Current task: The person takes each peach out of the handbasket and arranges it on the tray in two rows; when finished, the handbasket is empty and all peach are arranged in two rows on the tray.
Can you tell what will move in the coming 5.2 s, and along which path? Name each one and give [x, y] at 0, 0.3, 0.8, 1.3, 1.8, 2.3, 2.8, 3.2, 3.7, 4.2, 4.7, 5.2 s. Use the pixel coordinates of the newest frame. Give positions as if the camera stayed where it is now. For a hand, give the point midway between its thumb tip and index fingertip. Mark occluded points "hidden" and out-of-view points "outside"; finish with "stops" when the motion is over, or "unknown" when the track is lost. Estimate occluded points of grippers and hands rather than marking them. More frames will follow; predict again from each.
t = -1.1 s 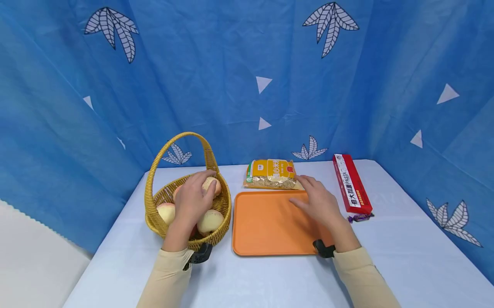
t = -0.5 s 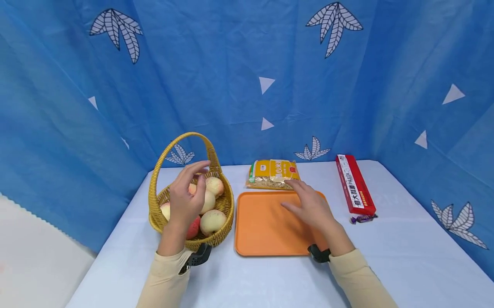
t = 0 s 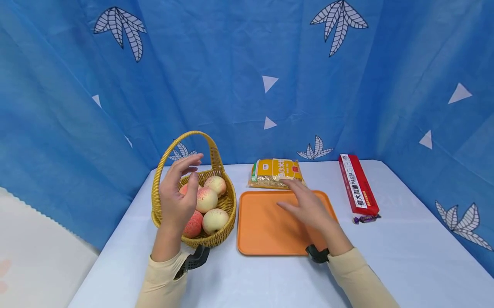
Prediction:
left hand: [195, 166] [190, 165] [174, 163] [161, 163] [146, 162] [137, 162] [136, 167] [138, 172] [147, 178] [157, 184] [161, 187] [161, 188]
right hand: [278, 193] [267, 197] [249, 199] [231, 205] [216, 212] [211, 216] [209, 219] [207, 221] [206, 223] [206, 222] [206, 220] [207, 217]

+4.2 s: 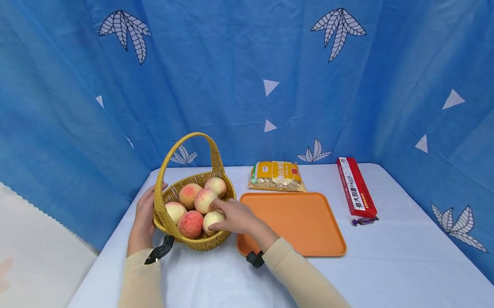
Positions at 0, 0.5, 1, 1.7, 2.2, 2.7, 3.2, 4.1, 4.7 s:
pale yellow peach with pink speckles: [214, 222] [214, 222] [215, 219] [216, 216] [216, 213] [218, 210] [225, 204] [235, 200] [248, 193]
right hand: [207, 223] [207, 221] [207, 218] [209, 214] [209, 213] [212, 208] [220, 203] [228, 201] [244, 192]

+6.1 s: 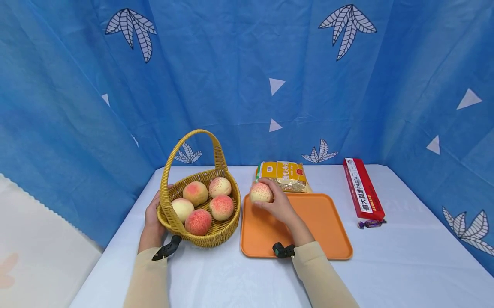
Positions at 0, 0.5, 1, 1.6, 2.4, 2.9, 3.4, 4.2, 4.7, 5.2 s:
pale yellow peach with pink speckles: [261, 194] [263, 197] [262, 199] [261, 202] stops

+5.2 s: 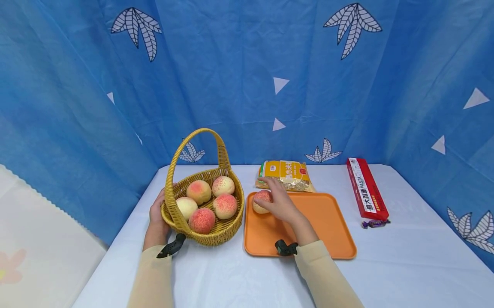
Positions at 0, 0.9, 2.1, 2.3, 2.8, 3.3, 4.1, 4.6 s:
right hand: [256, 190] [244, 193] [230, 204] [229, 205] [228, 204] [219, 206] stops

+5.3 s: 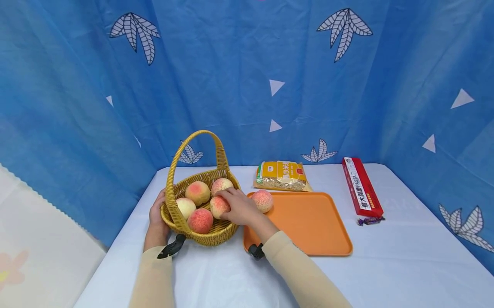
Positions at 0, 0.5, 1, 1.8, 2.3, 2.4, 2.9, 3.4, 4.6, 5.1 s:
yellow peach with red blush: [220, 207] [219, 205] [220, 203] [220, 202] [222, 202] [222, 202] [226, 200] [230, 198] [249, 187] [257, 185]
right hand: [215, 206] [214, 205] [214, 203] [218, 203] [220, 204] [220, 203] [224, 201] [229, 198] [249, 185] [256, 182]

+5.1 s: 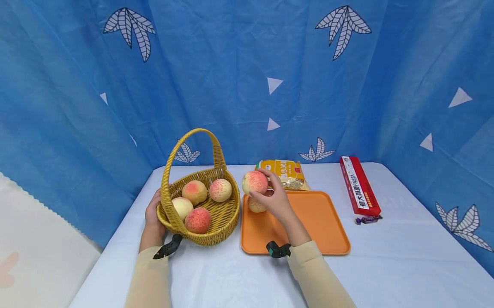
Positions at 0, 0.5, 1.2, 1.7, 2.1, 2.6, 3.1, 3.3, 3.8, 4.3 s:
yellow peach with red blush: [255, 184] [262, 183] [269, 182] [276, 182] [278, 181] [281, 182] [283, 187] [284, 188] [285, 191] [286, 194]
right hand: [253, 181] [261, 179] [268, 178] [275, 176] [278, 176] [281, 177] [282, 181] [282, 182] [282, 185] [281, 189]

